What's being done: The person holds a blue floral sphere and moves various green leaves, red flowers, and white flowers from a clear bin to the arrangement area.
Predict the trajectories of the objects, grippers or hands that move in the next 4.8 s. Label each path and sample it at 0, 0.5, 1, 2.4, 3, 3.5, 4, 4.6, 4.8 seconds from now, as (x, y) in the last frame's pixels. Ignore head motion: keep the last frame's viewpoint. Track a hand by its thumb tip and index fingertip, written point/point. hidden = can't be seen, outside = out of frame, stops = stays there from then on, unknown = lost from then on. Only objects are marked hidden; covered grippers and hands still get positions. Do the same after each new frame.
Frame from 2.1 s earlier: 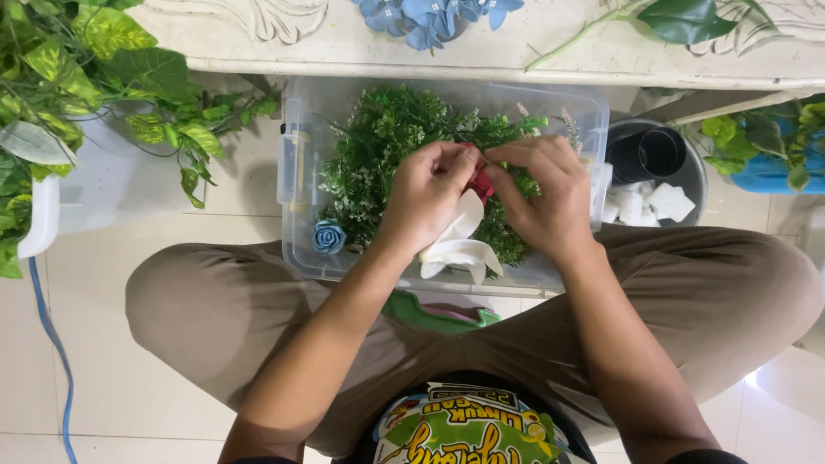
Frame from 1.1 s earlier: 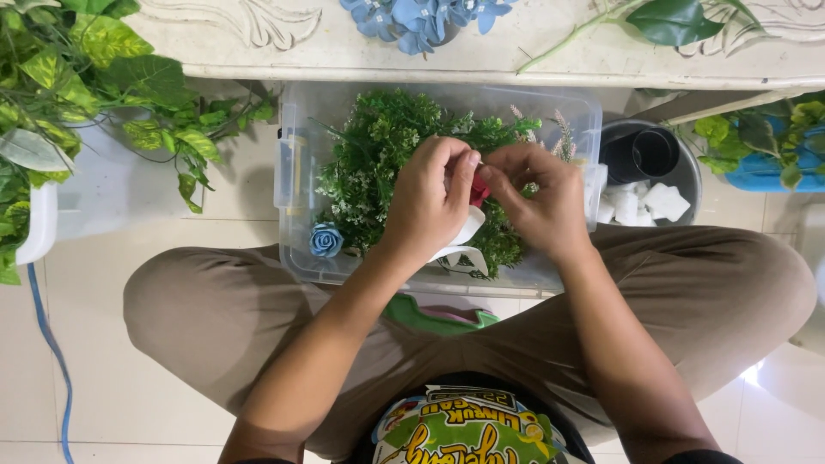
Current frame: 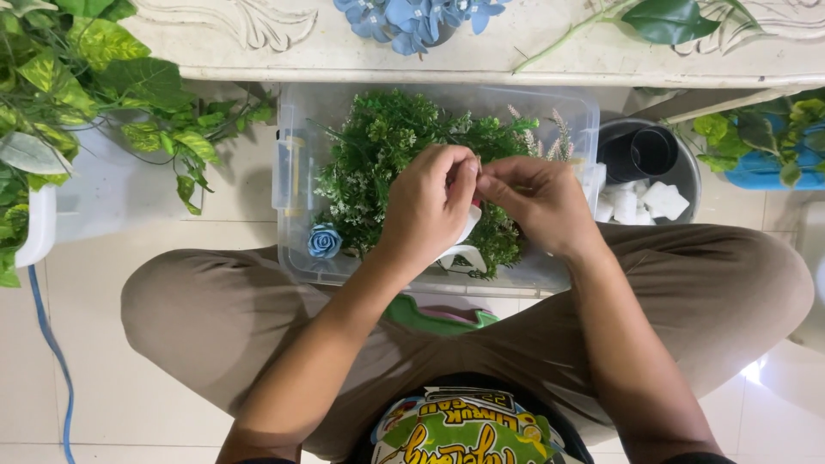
white artificial lily: (463, 240) (455, 243) (451, 242) (443, 246) (425, 251) (407, 248) (417, 249) (440, 235) (448, 230)
left hand: (469, 164)/(473, 163) (474, 164)/(477, 170) (477, 167)/(476, 167) (471, 182)/(470, 179) (463, 187)/(464, 182) (457, 202)/(461, 198) (465, 197)/(464, 190) (451, 177)/(456, 173) (454, 170)/(454, 170)
right hand: (479, 181)/(475, 178) (472, 179)/(477, 176) (477, 178)/(484, 176) (485, 171)/(480, 170) (472, 181)/(475, 176) (470, 197)/(468, 194) (470, 202)/(479, 203) (478, 174)/(470, 192) (469, 182)/(468, 168)

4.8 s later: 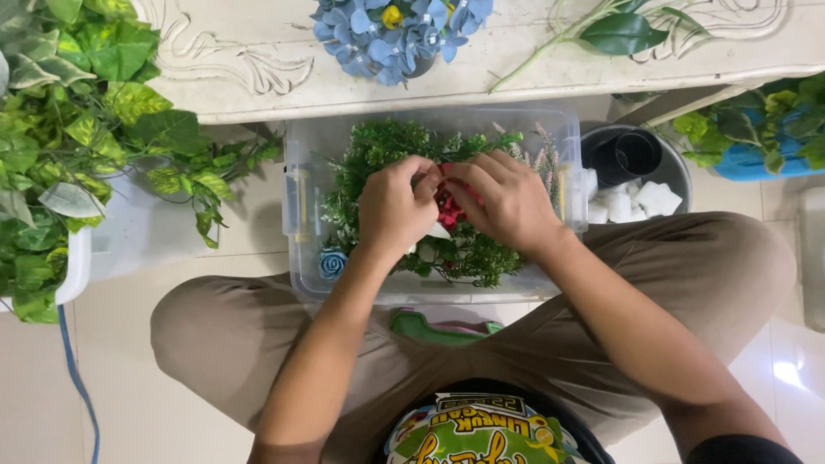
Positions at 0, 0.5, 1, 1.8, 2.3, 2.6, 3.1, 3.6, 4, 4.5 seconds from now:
white artificial lily: (436, 231) (429, 240) (436, 233) hidden hidden (445, 227) (433, 222) (409, 191) (439, 185) (453, 165)
left hand: (437, 176)/(438, 177) (445, 191)/(445, 185) (441, 180)/(444, 181) (450, 178)/(455, 169) (440, 163)/(443, 162) (443, 168)/(452, 170) (426, 145)/(433, 149) (361, 133)/(382, 139) (419, 165)/(436, 142) (459, 180)/(443, 134)
right hand: (449, 184)/(447, 171) (461, 193)/(463, 206) (453, 184)/(450, 179) (462, 157)/(464, 188) (476, 152)/(458, 163) (451, 167)/(450, 158) (470, 159)/(459, 164) (447, 184)/(437, 192) (457, 165)/(451, 170) (496, 135)/(485, 144)

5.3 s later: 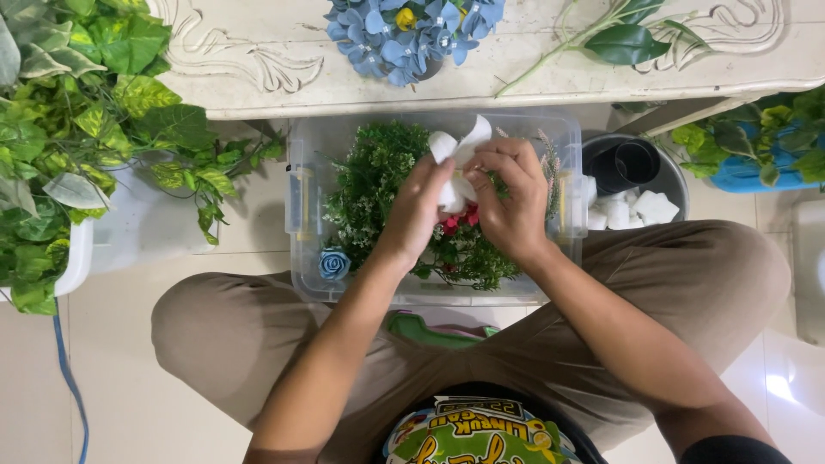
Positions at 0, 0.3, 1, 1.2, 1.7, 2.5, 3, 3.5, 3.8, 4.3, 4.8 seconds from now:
white artificial lily: (458, 160) (461, 160) (469, 162) (470, 164) (454, 177) (448, 184) (461, 176) (490, 169) stops
left hand: (456, 158)/(462, 161) (477, 169)/(468, 160) (446, 166)/(447, 148) (436, 160)/(446, 158) (421, 169)/(433, 171) (425, 169)/(432, 180) (427, 177)/(432, 172) (466, 175)/(461, 170) (455, 173)/(455, 175) (447, 174)/(454, 178) (449, 172)/(453, 172)
right hand: (472, 165)/(472, 170) (476, 165)/(471, 168) (463, 167)/(469, 161) (465, 171)/(469, 162) (457, 181)/(458, 173) (457, 180)/(455, 176) (463, 173)/(459, 172) (482, 162)/(471, 170) (484, 161)/(481, 172) (493, 159)/(485, 168) (485, 167)/(476, 167)

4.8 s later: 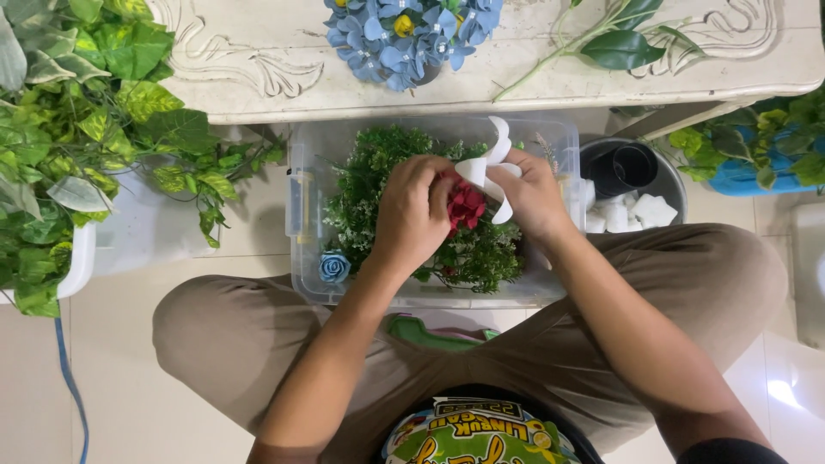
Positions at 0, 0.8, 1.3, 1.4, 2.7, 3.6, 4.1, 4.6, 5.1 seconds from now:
white artificial lily: (490, 168) (491, 163) (574, 131) (589, 119) (574, 141) (535, 193) (578, 169) (596, 164) (585, 168)
green leafy stem with bud: (590, 34) (590, 34) (590, 34) (590, 34) (494, 152) (404, 180) stops
left hand: (447, 175)/(452, 175) (457, 182)/(454, 183) (528, 147)/(531, 147) (540, 123)/(542, 126) (445, 209)/(453, 201) (443, 181)/(442, 171) (451, 190)/(471, 179) (457, 193)/(482, 177) (460, 183)/(477, 174)
right hand: (483, 170)/(474, 170) (463, 188)/(485, 129) (546, 138)/(568, 86) (560, 132)/(585, 82) (549, 167)/(546, 125) (513, 212)/(510, 157) (545, 181)/(593, 117) (555, 173)/(624, 112) (548, 177)/(616, 118)

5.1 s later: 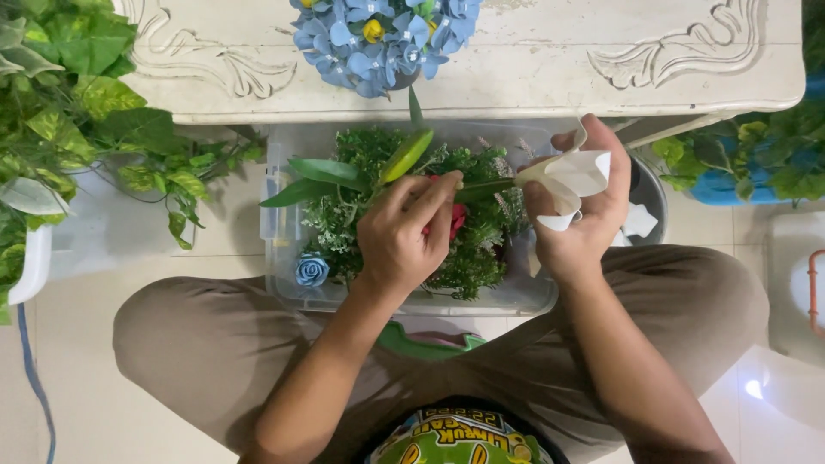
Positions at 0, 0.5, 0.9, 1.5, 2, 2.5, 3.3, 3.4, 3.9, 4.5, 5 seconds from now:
white artificial lily: (567, 175) (555, 177) (516, 181) (497, 173) (533, 144) (520, 107) (502, 85) stops
green leafy stem with bud: (384, 187) (389, 185) (389, 188) (400, 172) (400, 168) (402, 174) (397, 179) (405, 183) (392, 179) (394, 182) (400, 186)
left hand: (442, 187)/(460, 178) (449, 189)/(462, 180) (452, 193)/(464, 181) (464, 200)/(462, 178) (441, 194)/(445, 195) (432, 190)/(434, 159) (450, 189)/(451, 180) (454, 194)/(460, 184) (450, 205)/(467, 198) (440, 210)/(462, 211) (456, 206)/(461, 205)
right hand: (531, 183)/(600, 124) (523, 184)/(589, 127) (491, 188)/(541, 130) (478, 185)/(511, 124) (506, 156)/(546, 110) (502, 118)/(513, 110) (509, 166)/(498, 161) (479, 186)/(476, 179) (474, 197)/(477, 193) (473, 209)/(477, 203) (480, 193)/(480, 196)

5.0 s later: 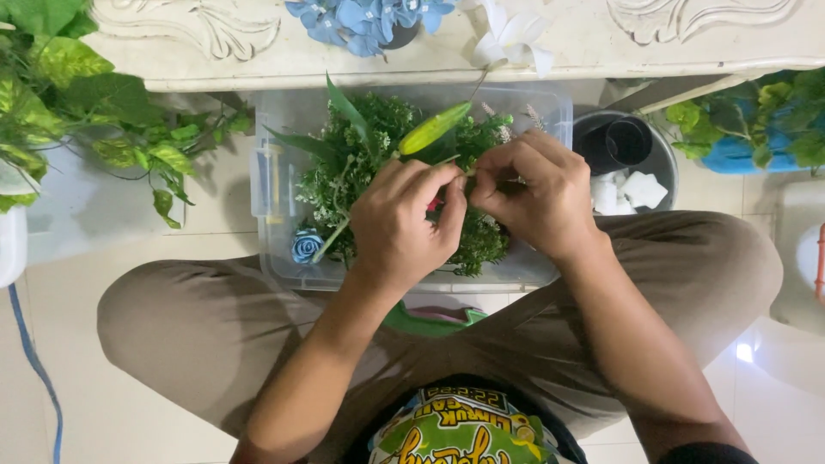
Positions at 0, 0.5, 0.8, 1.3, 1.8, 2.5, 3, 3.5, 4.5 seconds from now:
white artificial lily: (511, 37) (511, 37) (511, 37) (511, 37) (511, 37) (511, 37) (511, 37) (511, 37) (481, 94)
green leafy stem with bud: (394, 157) (392, 161) (423, 155) (454, 147) (455, 145) (466, 166) (498, 136) (495, 141) (456, 184)
left hand: (456, 178)/(461, 177) (455, 176)/(467, 172) (462, 176)/(478, 175) (462, 184)/(487, 181) (435, 171)/(455, 144) (423, 161)/(413, 145) (461, 183)/(466, 201) (470, 186)/(469, 168) (440, 139)/(436, 137)
right hand: (482, 163)/(481, 167) (473, 170)/(477, 164) (476, 182)/(479, 178) (474, 183)/(483, 175) (503, 164)/(502, 155) (564, 134)/(588, 116) (455, 212)/(465, 158) (458, 210)/(480, 164) (505, 117)/(501, 112)

